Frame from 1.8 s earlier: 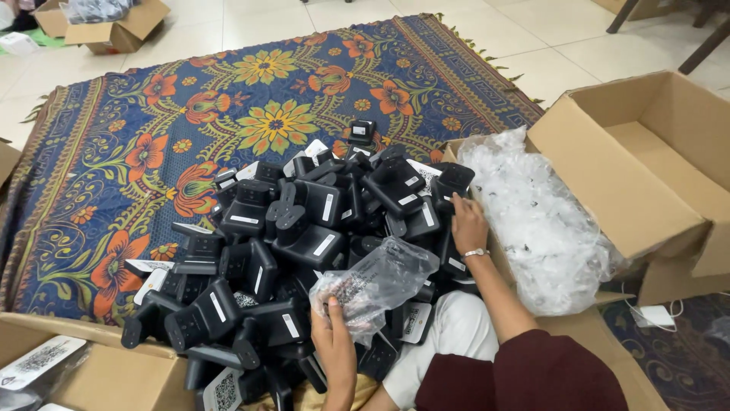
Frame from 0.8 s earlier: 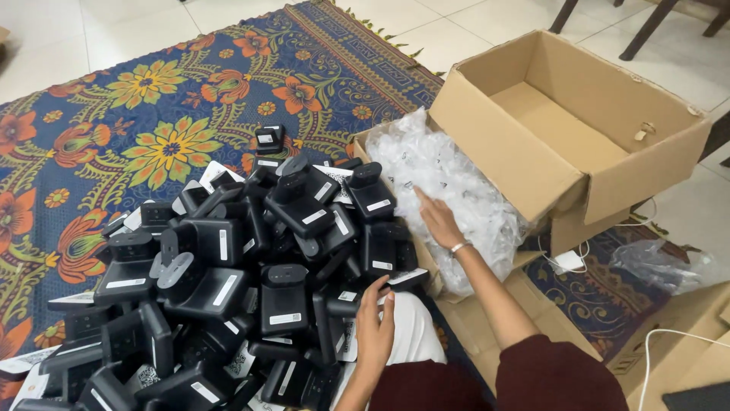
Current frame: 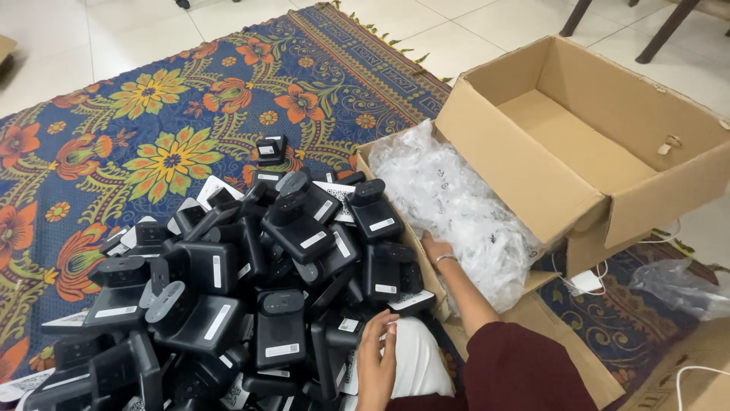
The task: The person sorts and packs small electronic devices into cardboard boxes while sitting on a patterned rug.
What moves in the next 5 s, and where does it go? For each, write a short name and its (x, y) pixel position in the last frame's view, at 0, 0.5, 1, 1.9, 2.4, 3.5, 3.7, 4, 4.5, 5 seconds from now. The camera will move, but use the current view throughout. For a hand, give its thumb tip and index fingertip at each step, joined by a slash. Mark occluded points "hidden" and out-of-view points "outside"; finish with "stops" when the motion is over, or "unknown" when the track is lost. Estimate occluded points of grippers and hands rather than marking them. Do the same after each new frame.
left hand: (392, 326)/(396, 316) (383, 329)/(386, 318) (233, 386)/(234, 366) outside outside outside outside outside/(247, 410) outside/(251, 398) outside/(246, 381)
right hand: (423, 233)/(430, 243) (432, 252)/(422, 236) (265, 342)/(249, 333) outside outside outside outside (307, 400)/(301, 383) (315, 387)/(303, 370) (303, 407)/(294, 373)

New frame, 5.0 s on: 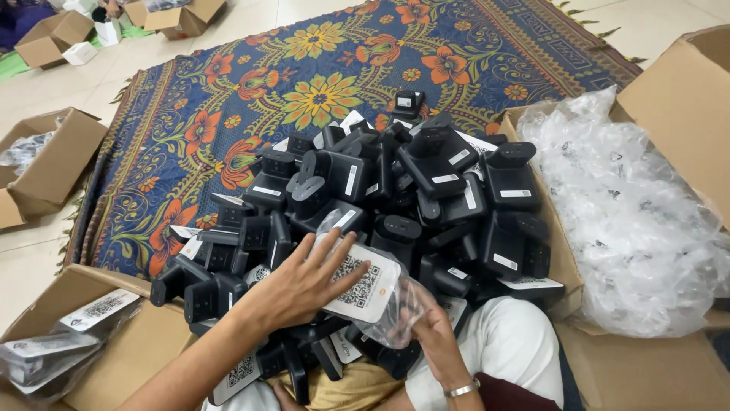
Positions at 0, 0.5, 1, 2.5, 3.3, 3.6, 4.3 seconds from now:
black device with white QR code face: (359, 283) (396, 296) (397, 298) (439, 238) (387, 197) (391, 175) (391, 175)
clear plastic bag: (371, 288) (396, 307) (395, 298) (294, 220) (300, 222) (372, 236) (690, 265)
left hand: (318, 295)/(372, 256) (355, 315)/(383, 291) (333, 285)/(386, 255) (210, 196)/(218, 204) (211, 204)/(218, 204) (333, 205)/(326, 196) (584, 335)/(613, 321)
right hand: (404, 312)/(400, 284) (434, 311)/(414, 296) (430, 323)/(420, 293) (461, 265)/(459, 245) (388, 206)/(394, 179) (423, 256)/(427, 188) (675, 235)/(689, 211)

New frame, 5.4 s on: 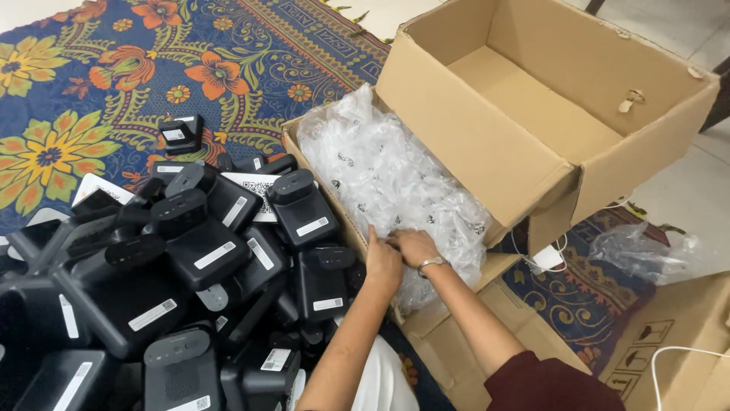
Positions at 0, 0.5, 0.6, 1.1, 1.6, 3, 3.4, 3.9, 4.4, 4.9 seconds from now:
left hand: (396, 263)/(390, 257) (401, 269)/(389, 246) (399, 275)/(390, 249) (289, 307)/(273, 269) outside outside outside outside outside outside
right hand: (394, 247)/(388, 245) (393, 241)/(389, 234) (396, 245)/(393, 234) (362, 250)/(339, 241) outside outside outside outside (296, 381)/(278, 358) outside

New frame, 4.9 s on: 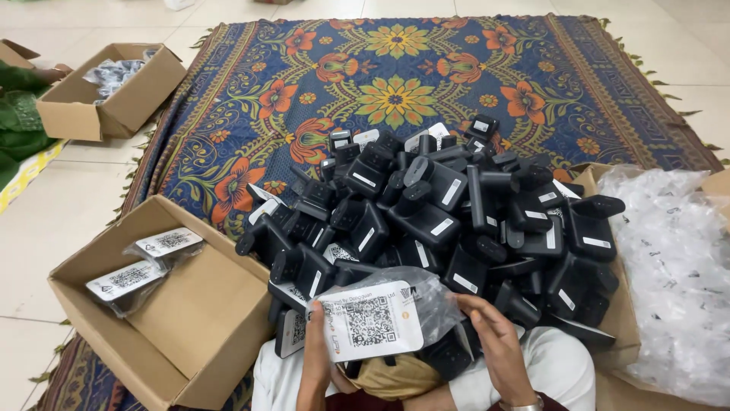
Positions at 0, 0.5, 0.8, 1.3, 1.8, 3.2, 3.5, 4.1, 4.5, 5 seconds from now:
black device with white QR code face: (368, 322) (404, 331) (386, 324) (356, 273) (326, 285) hidden hidden hidden hidden hidden
clear plastic bag: (390, 313) (402, 324) (370, 313) (218, 310) (244, 295) (645, 276) (598, 298) (623, 298) hidden hidden
left hand: (316, 303)/(344, 303) (348, 290)/(362, 311) (316, 287)/(328, 306) (180, 359)/(193, 341) (205, 337)/(219, 315) (584, 355)/(584, 331) (576, 347)/(577, 327) (566, 343)/(567, 325) (535, 327)/(536, 307) (360, 285)/(356, 267)
right hand: (476, 310)/(458, 298) (450, 339)/(439, 326) (428, 329)/(418, 331) (389, 287)/(388, 285) (345, 290)/(334, 255) (626, 286)/(631, 273) (574, 296)/(571, 294) (593, 302)/(587, 295) (619, 300)/(618, 286) (378, 268)/(375, 259)

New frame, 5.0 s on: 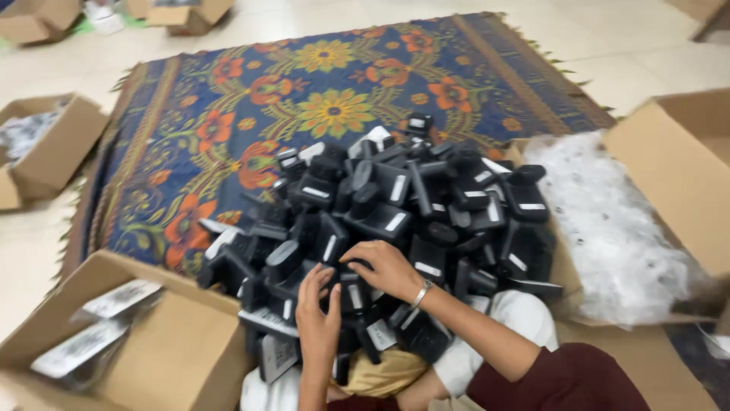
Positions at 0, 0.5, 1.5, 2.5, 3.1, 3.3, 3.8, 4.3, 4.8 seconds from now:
black device with white QR code face: (121, 299) (121, 299) (142, 297) (381, 323) (373, 326) (373, 325) (379, 336) (405, 325) (414, 308)
clear plastic bag: (121, 305) (121, 305) (145, 300) (391, 315) (392, 306) (394, 306) (404, 330) (408, 331) (407, 310)
left hand: (337, 287)/(330, 271) (160, 348)/(151, 339) (156, 314)/(125, 296) (381, 361)/(359, 306) (369, 365)/(364, 309) (370, 366)/(364, 309) (375, 374)/(374, 324) (358, 353)/(362, 329) (362, 325)/(356, 310)
right hand: (351, 267)/(346, 260) (201, 364)/(198, 355) (209, 355)/(223, 348) (443, 284)/(423, 287) (474, 272)/(468, 283) (471, 276)/(456, 283) (423, 316)/(410, 305) (441, 306)/(432, 303) (452, 300)/(441, 291)

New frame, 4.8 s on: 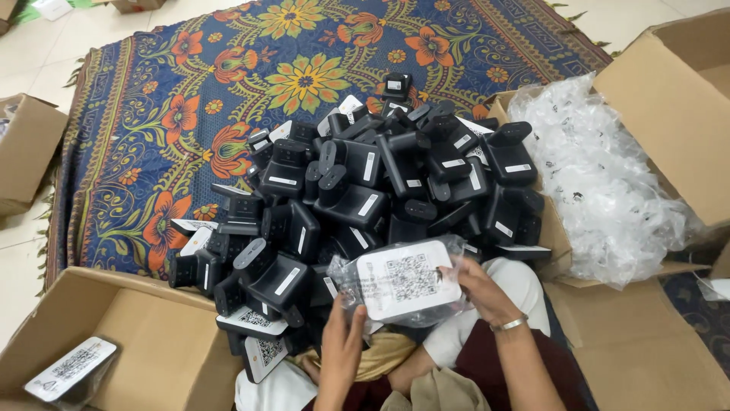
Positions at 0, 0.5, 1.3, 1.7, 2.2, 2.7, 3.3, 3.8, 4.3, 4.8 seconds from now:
black device with white QR code face: (407, 280) (417, 290) (505, 232) (484, 220) (473, 218) (474, 217) (522, 229) stops
clear plastic bag: (397, 285) (346, 304) (363, 293) (373, 303) (380, 299) (386, 298) (423, 269) (564, 247) (546, 193) (527, 209)
left hand: (352, 306)/(345, 291) (301, 308)/(308, 302) (294, 316)/(300, 309) (303, 318)/(311, 314) (312, 313)/(321, 310) (315, 310)/(324, 307) (409, 284)/(411, 264) (463, 292)/(468, 284) (557, 257)/(559, 241) (558, 255)/(565, 242)
right hand: (444, 270)/(433, 260) (457, 270)/(440, 262) (500, 243)/(522, 225) (454, 225)/(480, 213) (445, 234)/(463, 217) (448, 239)/(454, 222) (427, 276)/(418, 245) (579, 241)/(579, 224) (541, 197)/(535, 192) (518, 215)/(513, 211)

